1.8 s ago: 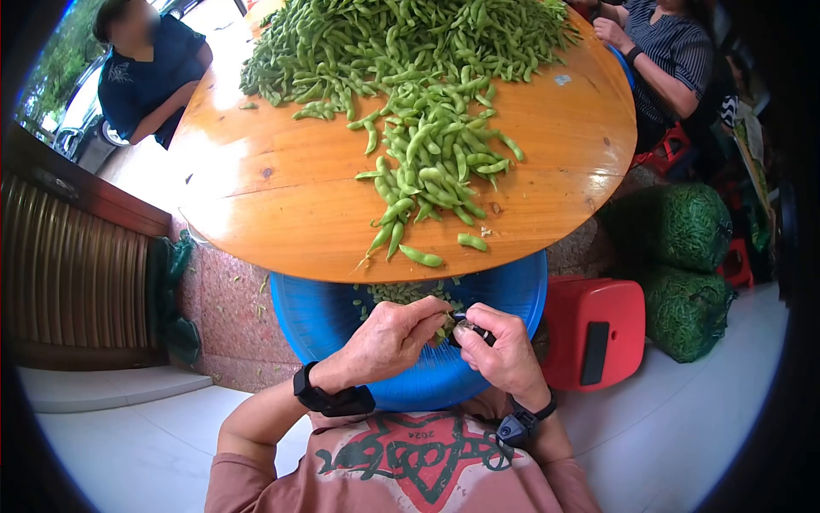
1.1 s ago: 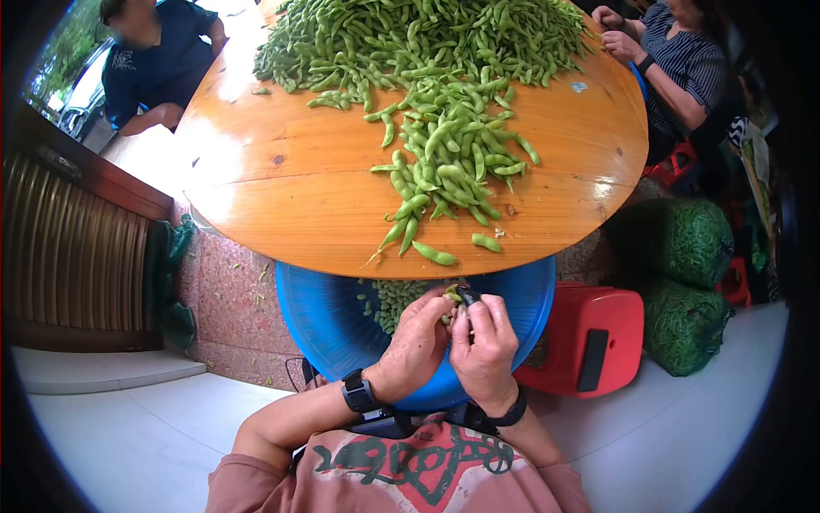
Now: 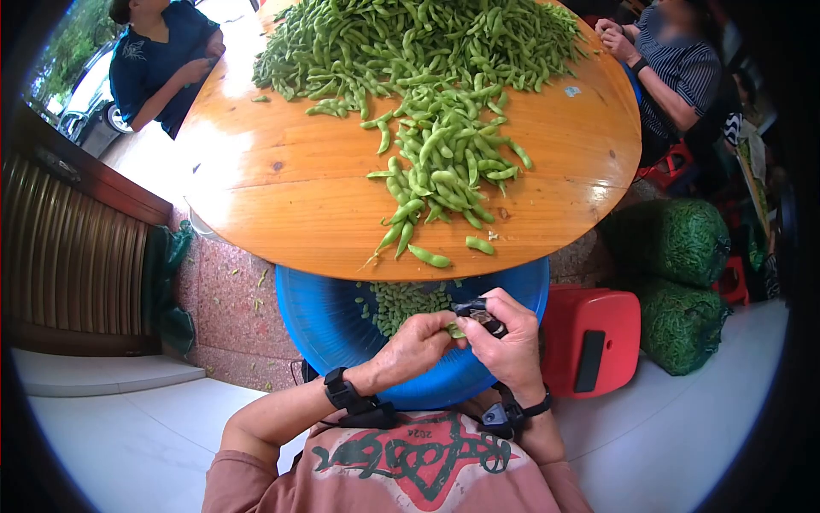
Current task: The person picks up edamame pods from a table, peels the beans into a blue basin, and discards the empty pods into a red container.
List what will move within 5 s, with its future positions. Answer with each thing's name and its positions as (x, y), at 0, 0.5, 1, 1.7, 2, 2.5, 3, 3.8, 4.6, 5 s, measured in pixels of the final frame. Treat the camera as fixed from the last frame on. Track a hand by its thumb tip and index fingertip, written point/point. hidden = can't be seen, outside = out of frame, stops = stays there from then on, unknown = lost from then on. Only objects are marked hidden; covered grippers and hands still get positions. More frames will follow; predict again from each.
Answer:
black peeling tool: (478, 314) (560, 306) (474, 320) (480, 324) (480, 313) (526, 334) (528, 298) (470, 310) (473, 312) (474, 316)
green edamame pod: (429, 256) (438, 253) (455, 309) (459, 324) (451, 311) (495, 332) hidden hidden hidden hidden
green edamame pod: (479, 245) (479, 245) (479, 245) (479, 245) (479, 245) (479, 245) (482, 258) (449, 310) (453, 320) (455, 325)
left hand: (453, 329)/(466, 331) (425, 261)/(431, 248) (448, 324)/(438, 322) (451, 320)/(459, 308) (443, 305)/(462, 306) (448, 325)/(459, 314) (475, 264)/(482, 248) (439, 300)/(439, 305) (443, 300)/(451, 318) (445, 324)/(448, 345)
right hand: (463, 322)/(473, 316) (557, 314)/(558, 309) (463, 319)/(459, 328) (472, 333)/(475, 330) (460, 327)/(473, 311) (512, 345)/(525, 338) (522, 305)/(523, 317) (461, 323)/(460, 329) (466, 324)/(463, 328) (472, 325)/(469, 333)

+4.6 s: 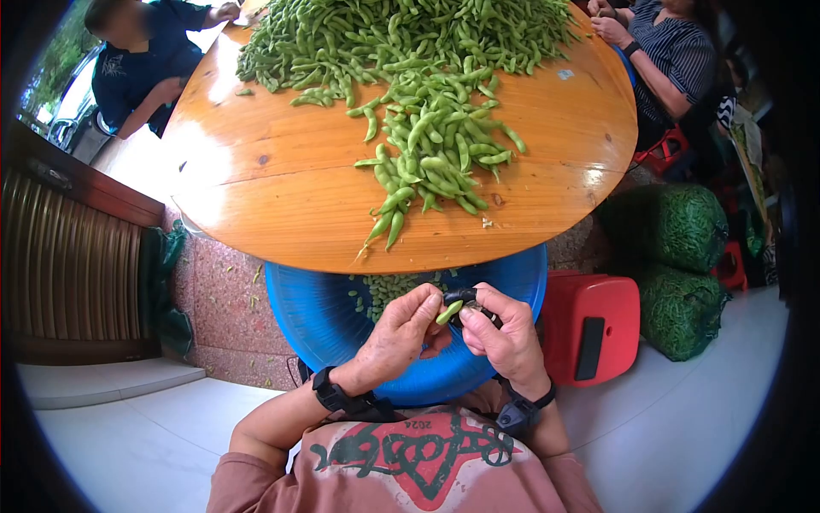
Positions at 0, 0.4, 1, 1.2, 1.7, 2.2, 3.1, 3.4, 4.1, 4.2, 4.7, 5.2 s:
black peeling tool: (469, 304) (469, 307) (483, 301) (471, 313) (463, 311) (460, 310) (454, 308) (502, 302) (474, 286) (460, 298) (457, 318) (447, 324)
green edamame pod: (448, 312) (450, 318) (437, 301) (446, 310) (446, 310) (443, 316) (440, 308) (481, 307) hidden hidden hidden hidden
green edamame pod: (395, 228) (395, 228) (395, 228) (395, 228) (395, 228) (395, 228) (395, 228) (395, 228) (440, 286) (440, 299) (445, 327) (438, 329)
left hand: (437, 292)/(446, 310) (439, 317)/(443, 339) (439, 307)/(451, 300) (440, 312)/(454, 302) (446, 318)/(440, 320) (450, 319)/(443, 323) (440, 315)/(452, 314) (441, 331)/(456, 330) (430, 292)/(426, 288) (435, 309)/(433, 303) (440, 325)/(434, 335) (434, 336)/(425, 336)
right hand: (461, 316)/(459, 321) (468, 318)/(465, 325) (477, 311)/(473, 316) (468, 316)/(462, 322) (460, 326)/(454, 326) (458, 326)/(452, 323) (457, 318)/(457, 307) (499, 316)/(501, 314) (472, 304)/(473, 302) (456, 316)/(456, 312) (463, 323)/(453, 328) (449, 332)/(449, 326)

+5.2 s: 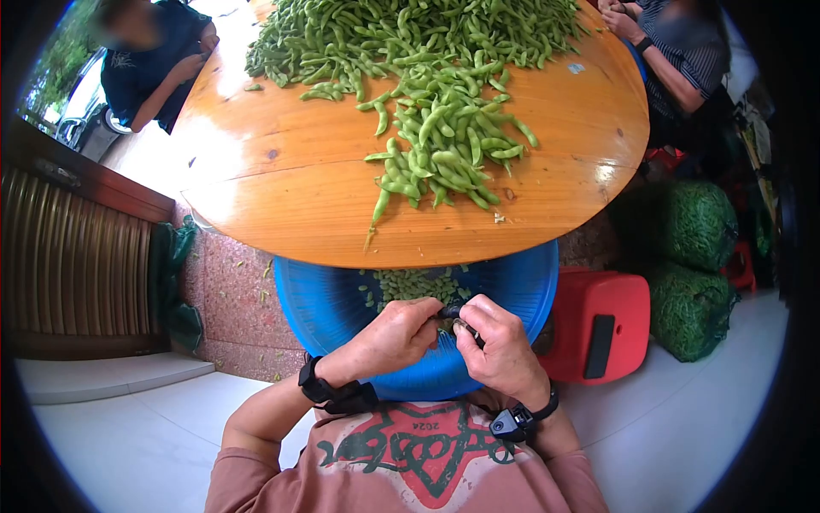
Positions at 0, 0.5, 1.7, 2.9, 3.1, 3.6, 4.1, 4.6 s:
black peeling tool: (457, 319) (579, 292) (475, 313) (488, 305) (489, 302) (550, 305) (552, 290) (469, 300)
green edamame pod: (381, 205) (374, 197) (458, 314) (460, 299) (460, 294) (534, 312) hidden hidden
green edamame pod: (400, 187) (400, 187) (400, 187) (400, 187) (400, 187) (400, 187) (406, 192) (456, 296)
left hand: (444, 332)/(436, 331) (372, 207)/(362, 196) (463, 331)/(462, 306) (446, 287)/(457, 301) (448, 290)/(464, 297) (439, 327)/(454, 316) (401, 209)/(399, 194) (444, 296)/(435, 302)
right hand: (459, 328)/(459, 321) (577, 307)/(579, 285) (468, 324)/(469, 324) (479, 310)/(476, 307) (478, 301)/(477, 308) (550, 313)/(542, 312) (553, 300)/(552, 300) (463, 305)/(455, 314)

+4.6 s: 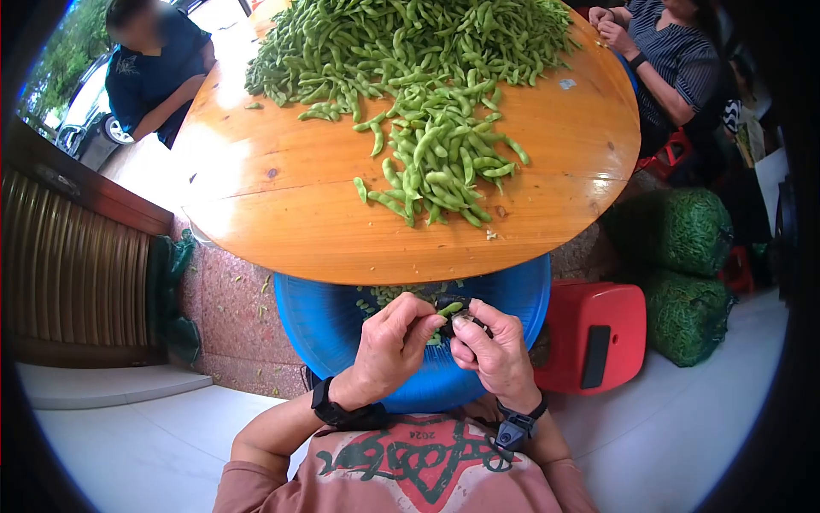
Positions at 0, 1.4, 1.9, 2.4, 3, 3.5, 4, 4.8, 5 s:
black peeling tool: (463, 314) (469, 334) (459, 311) (598, 314) (471, 311) (468, 323) (570, 322) (470, 322) (467, 328)
green edamame pod: (448, 310) (450, 332) (444, 313) hidden hidden hidden hidden hidden hidden
green edamame pod: (360, 190) (360, 190) (360, 190) (360, 190) (442, 307) (454, 320) (558, 320) hidden hidden
green edamame pod: (386, 201) (386, 201) (386, 201) (386, 201) (386, 201) (386, 201) (386, 201) (460, 308) (459, 319)
left hand: (439, 311)/(430, 317) (447, 331)/(451, 322) (445, 312)/(461, 299) (356, 238)/(375, 225) (430, 316)/(436, 314) (447, 329)/(443, 331) (422, 285)/(427, 279) (445, 323)/(440, 322) (442, 329)/(439, 335)
right hand: (457, 319)/(449, 328) (463, 342)/(466, 339) (457, 326)/(457, 319) (599, 322)/(599, 300) (465, 326)/(467, 332) (465, 333)/(465, 338) (569, 331)/(567, 321) (466, 327)/(461, 332) (467, 330)/(459, 331)

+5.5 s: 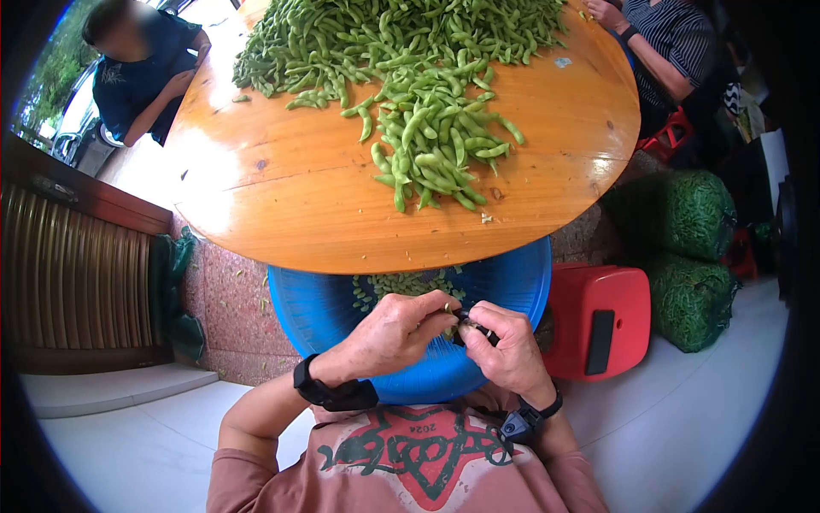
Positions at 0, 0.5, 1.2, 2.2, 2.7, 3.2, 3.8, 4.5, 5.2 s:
black peeling tool: (468, 324) (444, 292) (466, 308) (479, 301) (461, 320) (601, 302) (458, 308) (458, 324) (465, 312)
green edamame pod: (450, 326) (427, 291) (444, 301) (453, 303) (439, 321) hidden hidden hidden hidden
green edamame pod: (400, 196) (400, 196) (400, 196) (400, 196) (400, 196) (401, 191) (447, 292) (449, 334) (448, 307)
left hand: (452, 316)/(453, 306) (430, 297)/(449, 284) (443, 307)/(444, 322) (445, 301)/(448, 312) (439, 325)/(447, 321) (400, 184)/(408, 161) (433, 312)/(425, 309) (434, 347)/(438, 334) (447, 315)/(456, 315)
right hand: (465, 331)/(463, 329) (442, 316)/(441, 305) (461, 307)/(457, 318) (465, 304)/(466, 309) (453, 328)/(460, 322) (594, 305)/(597, 294) (456, 307)/(450, 314) (461, 334)/(453, 346) (461, 315)/(464, 313)

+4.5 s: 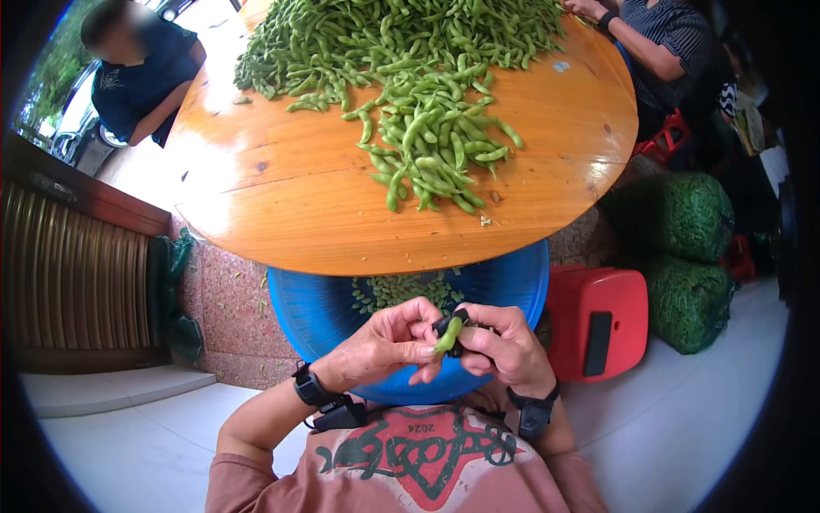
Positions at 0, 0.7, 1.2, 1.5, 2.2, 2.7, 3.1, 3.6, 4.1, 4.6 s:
black peeling tool: (457, 324) (464, 313) (459, 300) (470, 298) (580, 297) (470, 302) (475, 319) (465, 320) (447, 299) (461, 297)
green edamame pod: (448, 335) (447, 308) (441, 293) (450, 297) hidden hidden hidden hidden hidden hidden
green edamame pod: (395, 189) (395, 189) (395, 189) (395, 189) (393, 182) (459, 306) (459, 318) (454, 324) (435, 303) (449, 302)
left hand: (434, 346)/(438, 334) (446, 316)/(455, 316) (439, 301)/(448, 303) (443, 299)/(456, 307) (387, 197)/(377, 185) (442, 322)/(448, 318) (447, 326)/(440, 335) (454, 330)/(443, 319) (435, 302)/(458, 286) (447, 310)/(462, 295)
right hand: (461, 334)/(453, 346) (460, 316)/(464, 314) (453, 300)/(457, 299) (460, 305)/(462, 309) (578, 305)/(580, 285) (467, 314)/(467, 322) (469, 328)/(469, 333) (462, 330)/(457, 336) (451, 319)/(448, 306) (464, 309)/(463, 303)

